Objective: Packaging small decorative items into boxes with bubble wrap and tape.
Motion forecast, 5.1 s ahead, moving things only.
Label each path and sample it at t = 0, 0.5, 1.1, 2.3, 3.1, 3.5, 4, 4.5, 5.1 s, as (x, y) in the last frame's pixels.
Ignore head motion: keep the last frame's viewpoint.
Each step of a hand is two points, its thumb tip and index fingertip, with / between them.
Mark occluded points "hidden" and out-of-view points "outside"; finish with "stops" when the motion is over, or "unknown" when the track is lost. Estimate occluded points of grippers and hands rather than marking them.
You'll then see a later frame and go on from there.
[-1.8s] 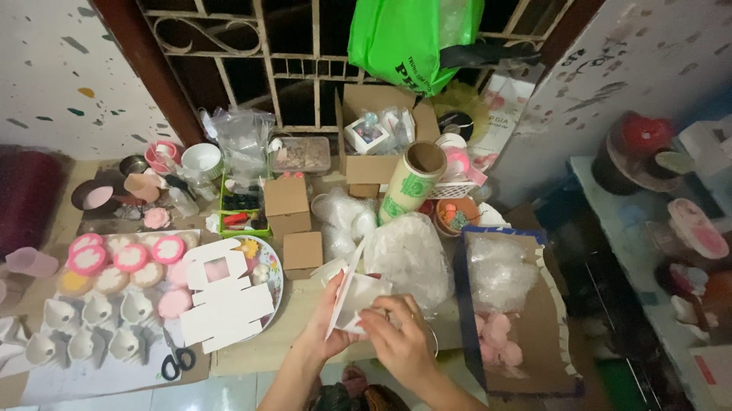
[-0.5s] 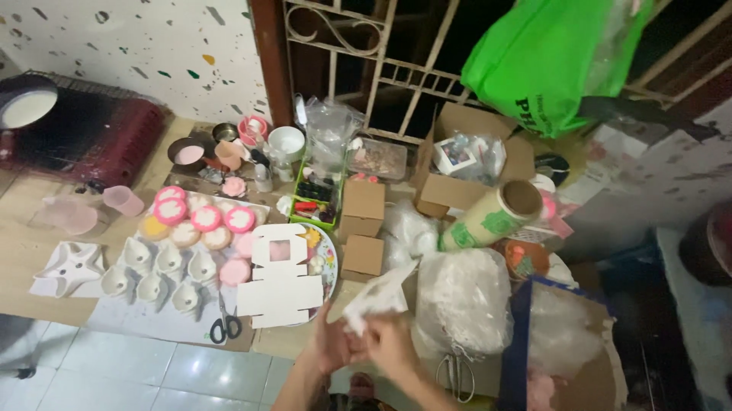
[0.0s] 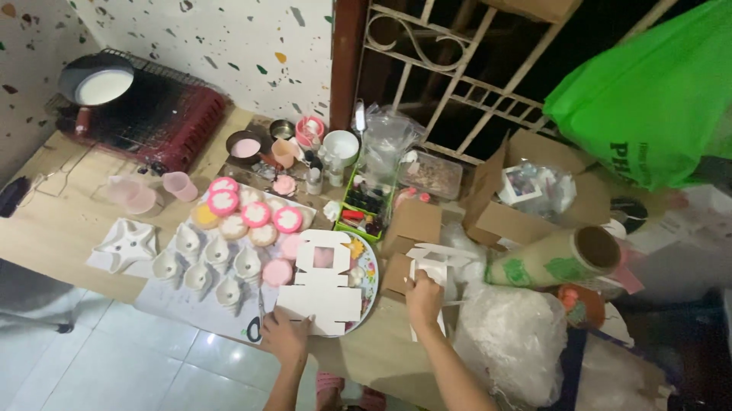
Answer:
white window gift box: (321, 290) (320, 286) (328, 287) (398, 292) (471, 319) (503, 383) (504, 398) outside (487, 388)
left hand: (311, 320)/(277, 307) (308, 317)/(275, 304) (295, 307)/(283, 306) (354, 310)/(358, 307) (370, 291)/(427, 303) (456, 387)/(475, 318) (470, 387)/(456, 294) outside/(485, 313) (442, 337)/(449, 305)
right hand: (409, 279)/(417, 273) (378, 303)/(383, 291) (356, 293)/(371, 275) (422, 298)/(419, 282) (482, 318)/(486, 305) (480, 333)/(519, 284) (520, 407)/(551, 326) outside/(539, 328) outside/(523, 346)

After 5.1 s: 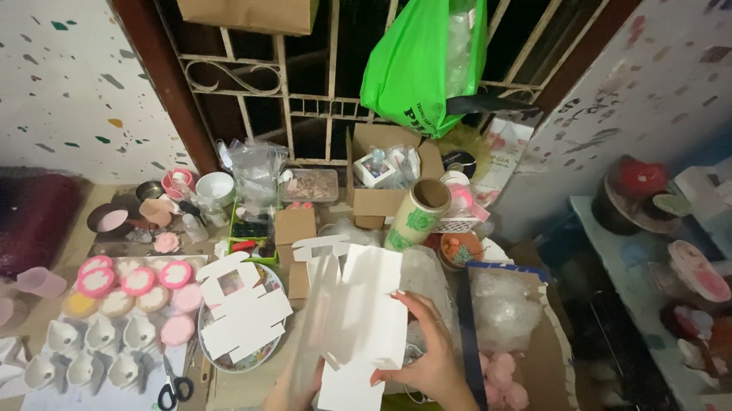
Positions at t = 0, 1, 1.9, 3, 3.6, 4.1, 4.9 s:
white window gift box: (357, 326) (359, 364) (374, 337) (367, 317) (364, 312) (373, 323) (365, 362)
left hand: (342, 312)/(351, 288) (356, 311)/(383, 318) (352, 304)/(389, 314) (343, 305)/(373, 312) (339, 304)/(376, 307) (342, 325)/(368, 331) (338, 360)/(366, 370)
right hand: (368, 379)/(397, 295) (402, 321)/(386, 322) (415, 326)/(405, 296) (372, 369)/(367, 359) (385, 339)/(380, 331) (363, 364)/(362, 352) (342, 386)/(345, 379)

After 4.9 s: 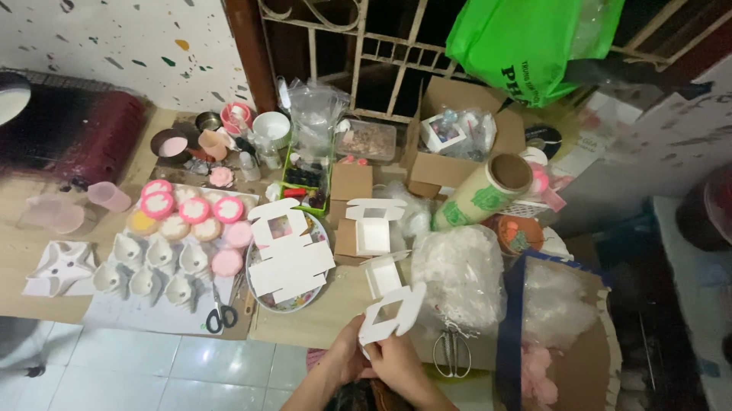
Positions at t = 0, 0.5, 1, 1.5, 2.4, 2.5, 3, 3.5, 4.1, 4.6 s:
white window gift box: (389, 321) (372, 321) (358, 318) (348, 296) stops
white window gift box: (291, 258) (291, 258) (291, 258) (271, 247) (335, 295) (352, 295) (392, 293) (361, 378) (421, 347) (425, 336)
left hand: (363, 315)/(388, 328) (359, 308)/(382, 335) (302, 305)/(304, 317) (281, 288)/(251, 272) (293, 283)/(283, 268) (307, 283)/(296, 266) (341, 262)/(353, 249) (325, 308)/(375, 289) (343, 278)/(389, 268) (390, 314)/(382, 260)
right hand: (365, 341)/(368, 335) (365, 335)/(363, 327) (352, 318)/(353, 317) (367, 336)/(375, 324) (393, 278)/(392, 261) (394, 282)/(391, 270) (425, 276)/(421, 262) (400, 314)/(382, 308) (420, 273)/(433, 251) (422, 285)/(424, 255)

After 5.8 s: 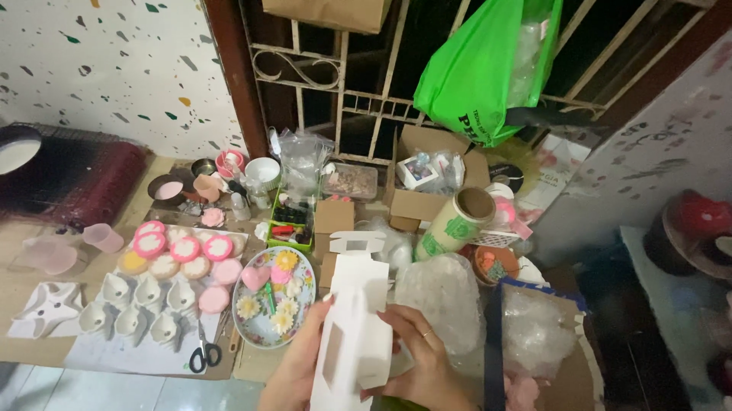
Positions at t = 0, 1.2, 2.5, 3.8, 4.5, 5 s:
white window gift box: (356, 337) (371, 354) (372, 315) (372, 356) (298, 332) (275, 318)
left hand: (329, 297)/(371, 310) (363, 311)/(387, 320) (349, 301)/(385, 311) (353, 344)/(383, 356) (296, 380)/(309, 376) (273, 335)/(255, 340)
right hand: (364, 391)/(385, 313) (384, 338)/(381, 325) (383, 360)/(380, 349) (363, 390)/(363, 367) (294, 361)/(291, 349) (461, 329)/(460, 313)

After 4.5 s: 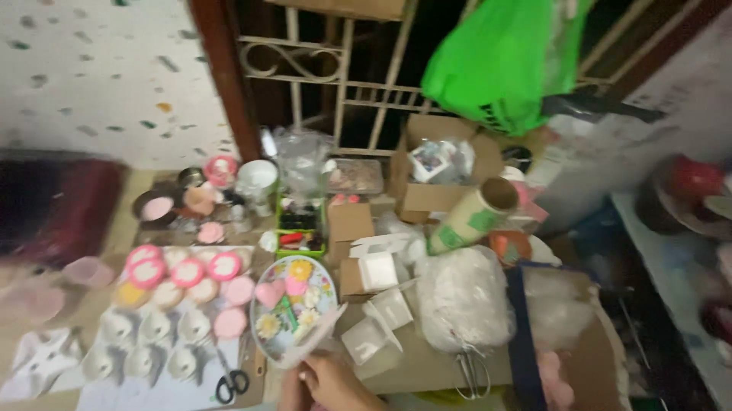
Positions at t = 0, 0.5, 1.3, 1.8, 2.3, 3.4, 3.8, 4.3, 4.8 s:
white window gift box: (311, 342) (282, 327) (306, 331) stops
handful of white shredded paper: hidden hidden hidden (468, 299) (488, 306) (471, 291) (487, 305) (501, 312) (569, 335)
left hand: (304, 384)/(317, 378) (277, 343)/(258, 349) (395, 343)/(396, 327) (458, 305)/(464, 288) (457, 301)/(451, 291) (457, 285)/(460, 276) (458, 302)/(463, 299) (443, 305)/(441, 300) (476, 298)/(476, 289)
right hand: (310, 372)/(304, 360) (470, 319)/(468, 304) (446, 293)/(453, 273) (474, 300)/(472, 290) (507, 311)/(501, 304) (468, 300)/(461, 297) (511, 288)/(505, 294) (527, 291)/(519, 303) (633, 300)/(623, 310)

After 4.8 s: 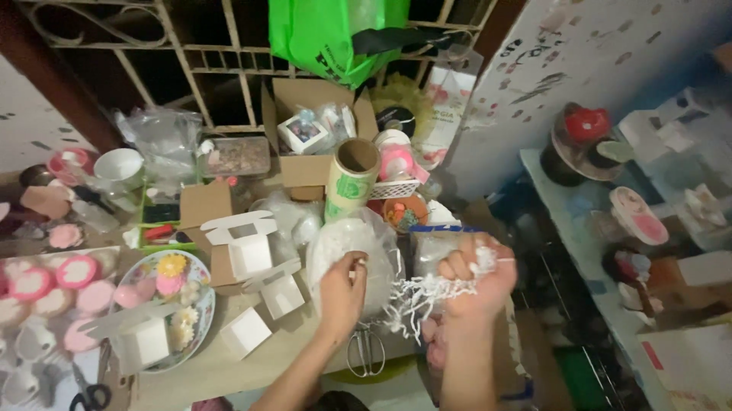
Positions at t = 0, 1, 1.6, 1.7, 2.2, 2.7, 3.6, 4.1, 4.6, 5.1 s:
handful of white shredded paper: (437, 291) (355, 339) (378, 305) (379, 296) (427, 323) (402, 306) (329, 350) (263, 335) (260, 341) (292, 307)
left hand: (364, 269)/(369, 259) (321, 308)/(355, 301) (358, 309)/(363, 281) (367, 305)/(373, 280) (367, 287)/(370, 281) (358, 288)/(366, 271) (310, 317)/(331, 307) (227, 377)/(228, 365) (260, 350)/(239, 326) (291, 330)/(278, 292)
right hand: (496, 244)/(483, 256) (346, 341)/(347, 339) (390, 309)/(387, 300) (385, 301)/(379, 292) (437, 294)/(434, 303) (387, 298)/(389, 295) (335, 359)/(326, 330) (261, 363)/(267, 337) (282, 374)/(277, 364) (311, 329)/(308, 316)

